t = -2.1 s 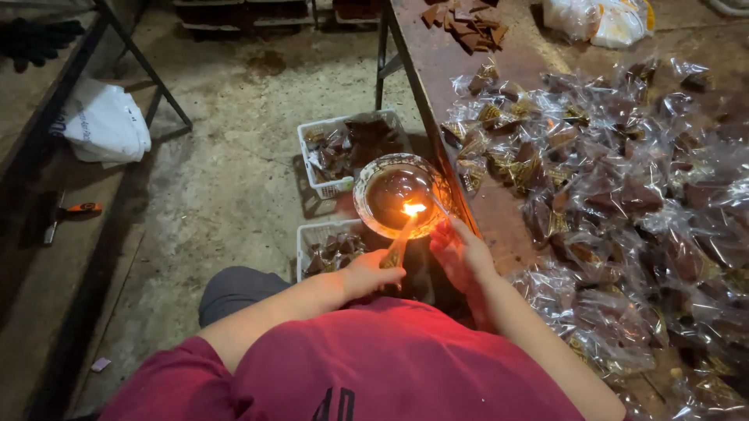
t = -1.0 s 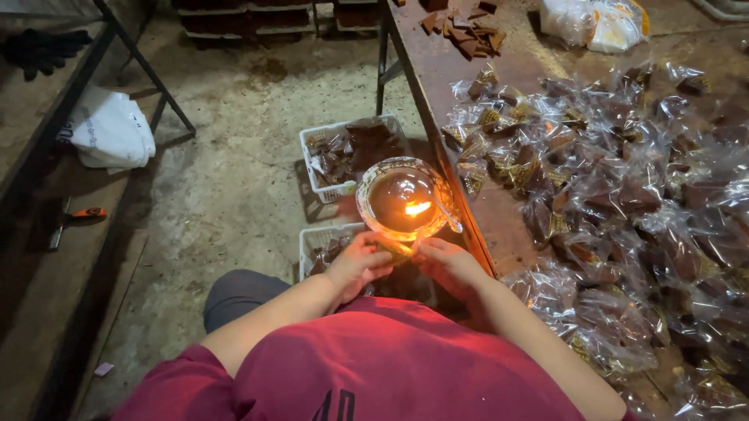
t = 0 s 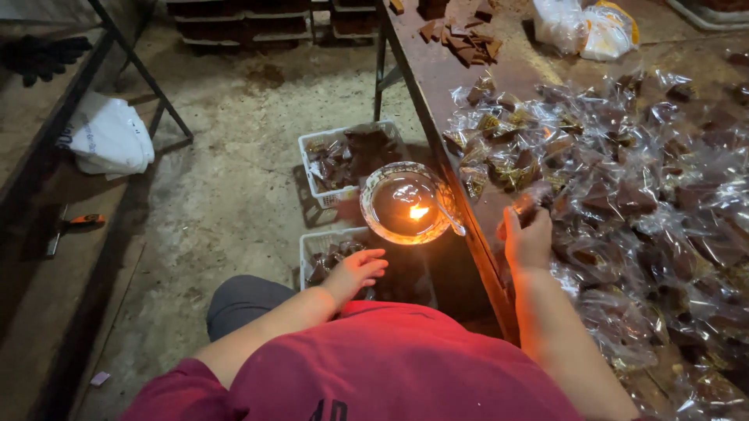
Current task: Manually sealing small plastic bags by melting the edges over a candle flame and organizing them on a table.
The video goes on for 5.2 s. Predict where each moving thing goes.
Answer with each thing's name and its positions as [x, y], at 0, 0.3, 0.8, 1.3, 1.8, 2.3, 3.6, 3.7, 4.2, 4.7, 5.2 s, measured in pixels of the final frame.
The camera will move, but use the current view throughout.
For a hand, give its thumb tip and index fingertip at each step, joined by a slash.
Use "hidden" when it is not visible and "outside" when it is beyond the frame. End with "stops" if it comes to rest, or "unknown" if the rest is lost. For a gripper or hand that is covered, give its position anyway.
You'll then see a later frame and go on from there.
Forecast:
small clear bag of brown sweets: [522, 212] [396, 260] [394, 257] [389, 263] [403, 255] [401, 242] [370, 271] hidden hidden hidden hidden
small clear bag of brown sweets: hidden hidden hidden hidden hidden hidden hidden hidden [488, 213] [388, 269] [387, 268]
left hand: [383, 262]/[382, 252] [404, 273]/[401, 251] [389, 261]/[378, 241] [374, 253]/[373, 252] [411, 276]/[405, 280] [405, 252]/[406, 268] [371, 261]/[355, 253] [368, 262]/[340, 251] [380, 260]/[384, 258] [387, 267]/[381, 261] [377, 259]/[376, 259]
right hand: [503, 210]/[516, 216] [398, 271]/[411, 248] [408, 251]/[434, 217] [409, 253]/[416, 255] [435, 225]/[431, 226] [448, 222]/[440, 220] [453, 223]/[454, 217] [493, 215]/[511, 201] [501, 209]/[503, 201] [413, 256]/[415, 262] [421, 244]/[441, 221]

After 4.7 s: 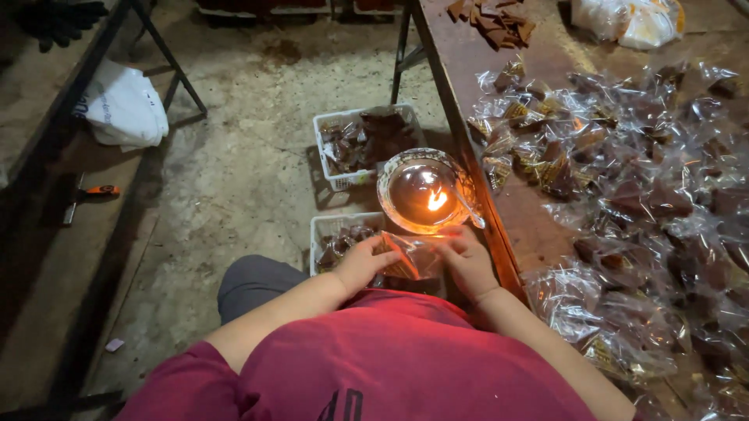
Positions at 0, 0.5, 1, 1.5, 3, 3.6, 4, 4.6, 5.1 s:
small clear bag of brown sweets: [406, 256] [405, 255] [405, 253] [411, 251] [376, 251] hidden hidden hidden hidden
small clear bag of brown sweets: hidden hidden hidden hidden hidden hidden hidden [595, 213] [438, 228]
left hand: [405, 254]/[398, 248] [395, 245]/[394, 245] [391, 240]/[388, 238] [422, 271]/[408, 263] [380, 240]/[358, 231] [340, 317]/[352, 308] [327, 278]/[324, 288] [335, 301]/[326, 304] [396, 220]/[408, 242]
right hand: [432, 245]/[434, 250] [442, 232]/[463, 210] [427, 245]/[432, 252] [471, 216]/[464, 226] [429, 241]/[427, 251] [458, 235]/[456, 237] [670, 192]/[730, 185] [580, 225]/[585, 226] [434, 230]/[429, 228]

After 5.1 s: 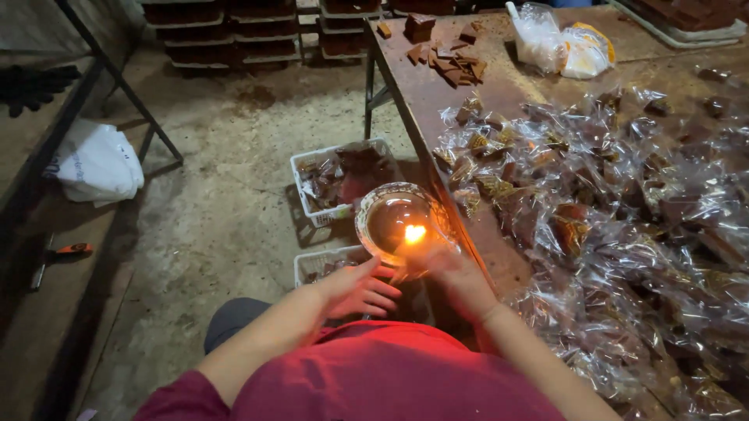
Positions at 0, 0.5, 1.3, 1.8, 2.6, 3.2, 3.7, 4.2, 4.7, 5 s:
small clear bag of brown sweets: [419, 262] [395, 298] [391, 289] [397, 293] [403, 276] [384, 295] hidden hidden hidden hidden
small clear bag of brown sweets: [518, 216] [518, 216] [518, 216] [518, 216] [518, 216] [518, 216] [518, 216] [380, 306] [378, 280] [383, 279]
left hand: [379, 256]/[393, 276] [393, 298]/[389, 273] [376, 275]/[372, 269] [415, 311]/[406, 288] [410, 288]/[409, 298] [390, 280]/[391, 280] [376, 289]/[366, 286] [387, 292]/[401, 283] [383, 288]/[378, 265] [385, 285]/[377, 269]
right hand: [416, 264]/[411, 262] [407, 289]/[413, 247] [408, 275]/[414, 284] [401, 281]/[398, 276] [421, 261]/[413, 260] [420, 261]/[419, 267] [516, 231]/[533, 226] [392, 300]/[394, 297] [399, 278]/[397, 275] [395, 292]/[403, 292]

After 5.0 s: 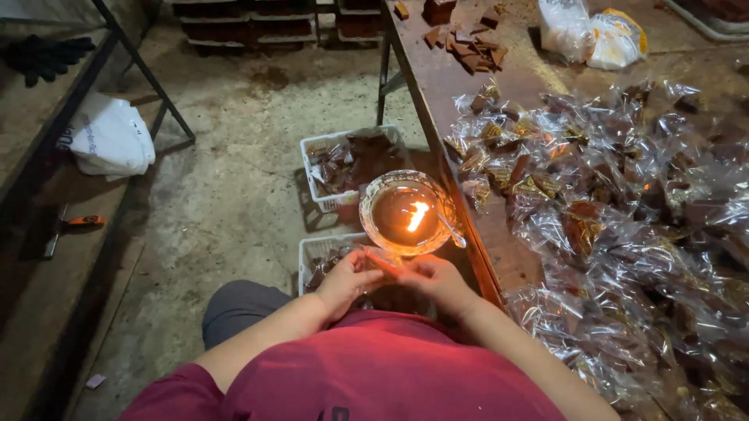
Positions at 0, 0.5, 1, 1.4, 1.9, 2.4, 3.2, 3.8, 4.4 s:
small clear bag of brown sweets: [385, 265] [386, 271] [393, 275] [405, 282] [399, 283] [402, 255] [395, 291] hidden hidden
small clear bag of brown sweets: [582, 227] [582, 227] [582, 227] [582, 227] [582, 227] [582, 227] [582, 227] [581, 228] [392, 275]
left hand: [388, 272]/[381, 256] [386, 279]/[379, 257] [391, 273]/[391, 267] [390, 269]/[387, 273] [412, 302]/[401, 277] [406, 262]/[413, 273] [401, 278]/[402, 271] [375, 279]/[366, 271] [392, 283]/[389, 256]
right hand: [397, 279]/[406, 280] [398, 286]/[399, 274] [413, 278]/[399, 239] [430, 242]/[432, 228] [416, 252]/[419, 259] [447, 235]/[445, 238] [405, 270]/[412, 279] [560, 241]/[569, 233] [390, 295]/[411, 243]

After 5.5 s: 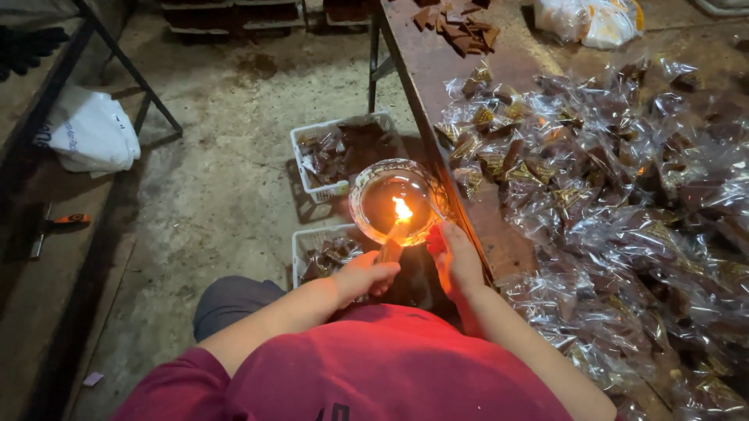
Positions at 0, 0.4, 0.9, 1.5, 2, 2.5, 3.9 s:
small clear bag of brown sweets: [391, 247] [389, 247] [385, 281] hidden hidden hidden hidden
small clear bag of brown sweets: hidden hidden [520, 201] [520, 201] [494, 211] [380, 252] [379, 257]
left hand: [403, 268]/[389, 260] [392, 242]/[400, 257] [393, 280]/[383, 241] [370, 268]/[359, 259] [371, 256]/[370, 242] [373, 258]/[369, 242] [379, 265]/[370, 237]
right hand: [443, 222]/[440, 230] [425, 230]/[421, 226] [393, 274]/[394, 278] [498, 209]/[513, 203] [482, 222]/[482, 216] [412, 239]/[398, 250] [398, 252]/[398, 258]

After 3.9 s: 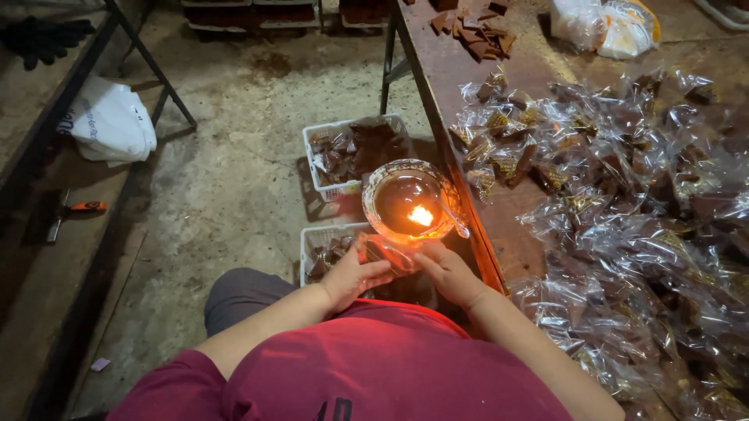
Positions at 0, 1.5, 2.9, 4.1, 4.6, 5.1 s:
small clear bag of brown sweets: [392, 256] [405, 247] hidden hidden hidden hidden
small clear bag of brown sweets: hidden hidden hidden [512, 207] [406, 259] [391, 264]
left hand: [392, 264]/[383, 236] [419, 257]/[412, 261] [329, 250]/[319, 241] [342, 234]/[351, 229] [398, 260]/[391, 244] [394, 247]/[388, 247]
right hand: [411, 252]/[410, 258] [461, 221]/[456, 227] [605, 210]/[647, 196] [489, 211]/[503, 187] [411, 284]/[414, 228] [408, 263]/[415, 262]

